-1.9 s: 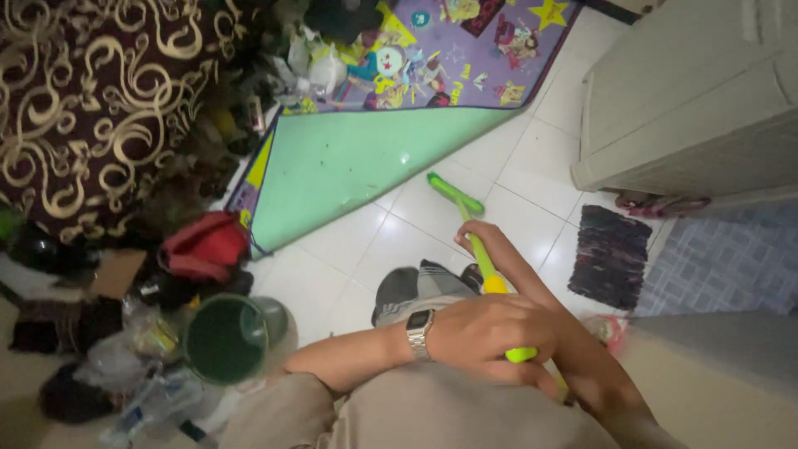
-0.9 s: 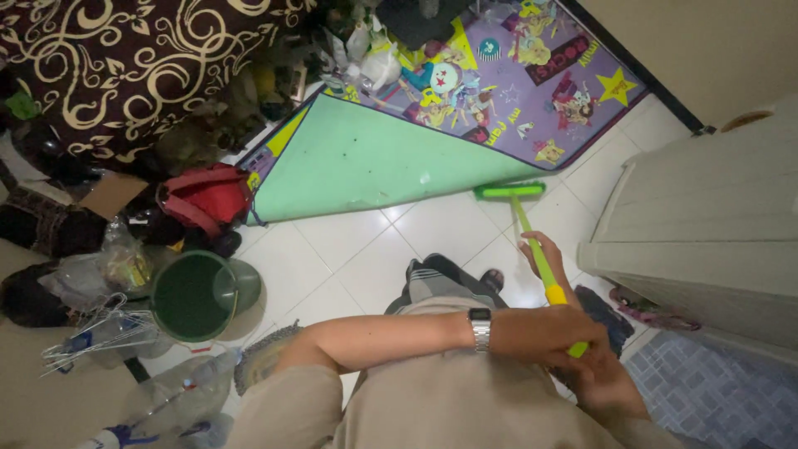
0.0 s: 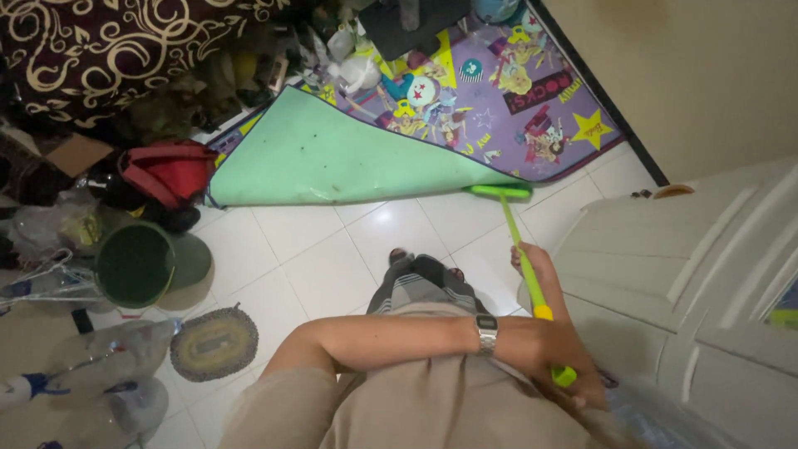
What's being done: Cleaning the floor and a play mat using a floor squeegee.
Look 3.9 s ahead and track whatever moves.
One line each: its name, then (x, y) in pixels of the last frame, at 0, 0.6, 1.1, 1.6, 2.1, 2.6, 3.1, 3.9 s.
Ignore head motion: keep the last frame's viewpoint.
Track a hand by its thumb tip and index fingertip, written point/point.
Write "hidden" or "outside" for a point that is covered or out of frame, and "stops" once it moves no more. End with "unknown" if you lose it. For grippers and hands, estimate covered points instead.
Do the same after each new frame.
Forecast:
green long-handled floor squeegee: (527, 272) (566, 240) (628, 214) (715, 186) (773, 162) outside outside outside
purple cartoon play mat with green underside: (418, 125) (443, 101) (485, 88) (547, 60) (579, 54) (565, 57) (552, 62) (565, 55)
left hand: (569, 407)/(581, 397) (618, 371)/(633, 359) (714, 350)/(756, 344) outside outside outside outside outside
right hand: (518, 242)/(514, 248) (556, 215)/(551, 220) (597, 188)/(591, 195) (649, 152)/(642, 163) (708, 143)/(700, 152) (748, 152)/(738, 168) (766, 129)/(764, 139) outside

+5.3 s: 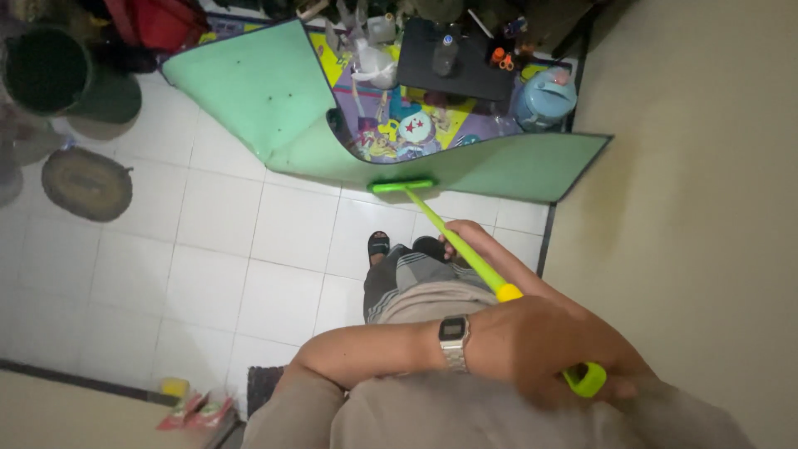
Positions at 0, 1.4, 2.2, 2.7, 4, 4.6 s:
green long-handled floor squeegee: (471, 258) (456, 276) (440, 284) (460, 309) (497, 265) (445, 276)
purple cartoon play mat with green underside: (374, 125) (368, 138) (363, 147) (375, 165) (375, 158) (375, 154)
left hand: (588, 399)/(634, 382) outside/(540, 438) (530, 386)/(513, 362) (583, 395)/(576, 358) (585, 439)/(637, 425) (512, 388)/(544, 362)
right hand: (446, 227)/(442, 241) (457, 236)/(450, 249) (441, 272)/(427, 257) (439, 291)/(434, 295) (489, 227)/(483, 235) (427, 237)/(424, 248)

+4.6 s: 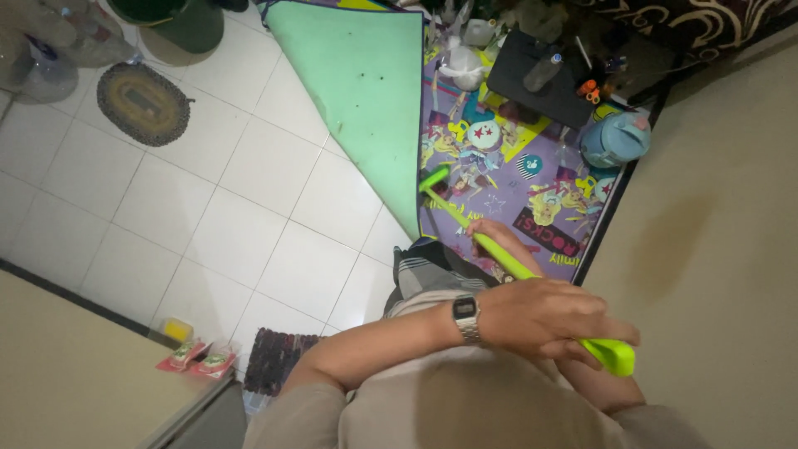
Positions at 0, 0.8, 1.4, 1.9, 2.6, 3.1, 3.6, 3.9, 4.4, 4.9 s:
green long-handled floor squeegee: (505, 258) (462, 250) (452, 252) (505, 260) (570, 258) (478, 239) (522, 246) (565, 252) (498, 202) (394, 142)
purple cartoon play mat with green underside: (443, 131) (445, 135) (428, 137) (390, 130) (403, 140) stops
left hand: (587, 367)/(639, 343) (554, 336)/(596, 312) (557, 330)/(582, 298) (596, 359)/(620, 332) (587, 316)/(602, 296) (516, 262)/(503, 261) (581, 307)/(540, 289) (619, 285)/(581, 283) (550, 217)/(515, 234) (466, 173)/(437, 176)
right hand: (476, 222)/(470, 233) (424, 218)/(424, 229) (415, 226)/(414, 236) (487, 226)/(474, 240) (577, 233)/(556, 249) (478, 221)/(467, 228) (495, 251)/(489, 238) (532, 258)/(536, 246) (479, 214)/(477, 200) (392, 160)/(375, 136)

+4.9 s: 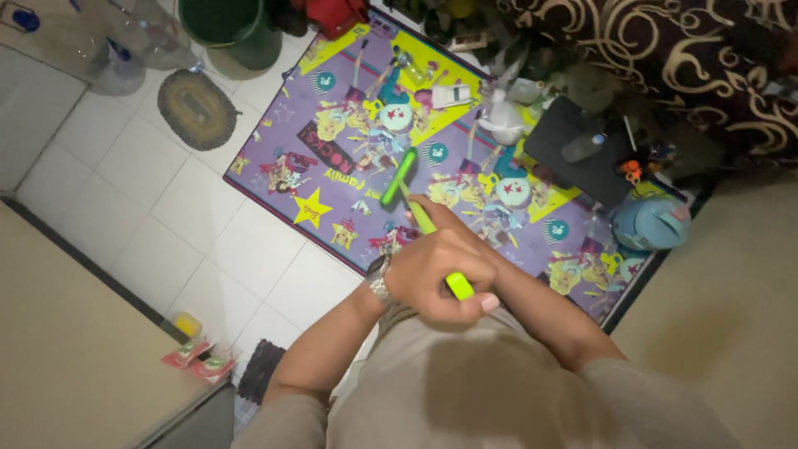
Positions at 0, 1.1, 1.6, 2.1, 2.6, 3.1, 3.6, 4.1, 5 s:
green long-handled floor squeegee: (424, 222) (238, 11) (226, 29) (215, 46) (204, 62) (265, 26) (337, 57) (361, 128) (420, 266)
small white box: (451, 95) (475, 133) (471, 108) (510, 78) hidden hidden hidden hidden hidden
left hand: (488, 301)/(458, 294) outside unknown
right hand: (419, 225)/(408, 196) (449, 150)/(455, 142) (456, 108)/(458, 83) (492, 72)/(497, 66) (372, 103)/(372, 100) outside outside (345, 109)/(374, 110) (423, 337)/(450, 322)

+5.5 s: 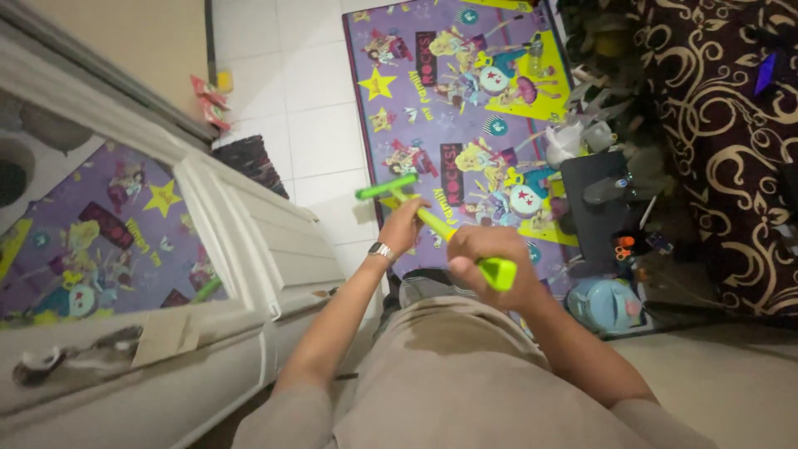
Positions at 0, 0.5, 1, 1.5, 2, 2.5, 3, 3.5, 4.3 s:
green long-handled floor squeegee: (434, 222) (434, 258) (475, 235) (489, 274) (470, 231) (454, 299) (433, 248) (438, 296) (438, 294)
left hand: (423, 218)/(427, 206) (432, 260)/(430, 251) (454, 225)/(454, 211) (465, 248)/(468, 238) (453, 221)/(450, 208) (441, 280)/(440, 269) (422, 235)/(420, 224) (422, 284)/(421, 271) (420, 273)/(421, 263)
right hand: (449, 260)/(467, 270) (436, 255)/(456, 270) (524, 311)/(535, 305) (532, 332)/(549, 328) (514, 264)/(531, 265) (476, 337)/(498, 354) (451, 294)/(466, 308) (465, 310)/(490, 330) (470, 355)/(496, 366)

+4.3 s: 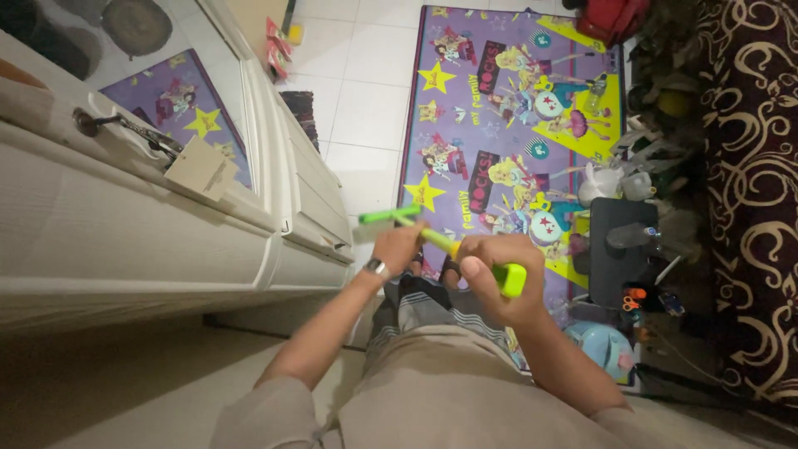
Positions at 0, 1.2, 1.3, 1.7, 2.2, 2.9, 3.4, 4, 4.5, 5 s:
green long-handled floor squeegee: (439, 241) (476, 255) (475, 243) (490, 219) (486, 242) (522, 230) (515, 216) (506, 232) (495, 205) (476, 226)
left hand: (423, 235)/(426, 226) (462, 262)/(469, 248) (463, 245)/(469, 235) (481, 227)/(479, 204) (475, 246)/(475, 235) (507, 232)/(509, 220) (502, 219)/(508, 210) (488, 236)/(497, 223) (486, 208)/(489, 198) (466, 232)/(471, 221)
right hand: (462, 259)/(483, 283) (493, 258)/(510, 284) (497, 249)/(511, 273) (528, 240)/(536, 265) (527, 232)/(538, 262) (579, 225)/(599, 226) (550, 219)/(560, 225) (557, 220)/(567, 247) (517, 206)/(526, 229) (497, 222)/(512, 245)

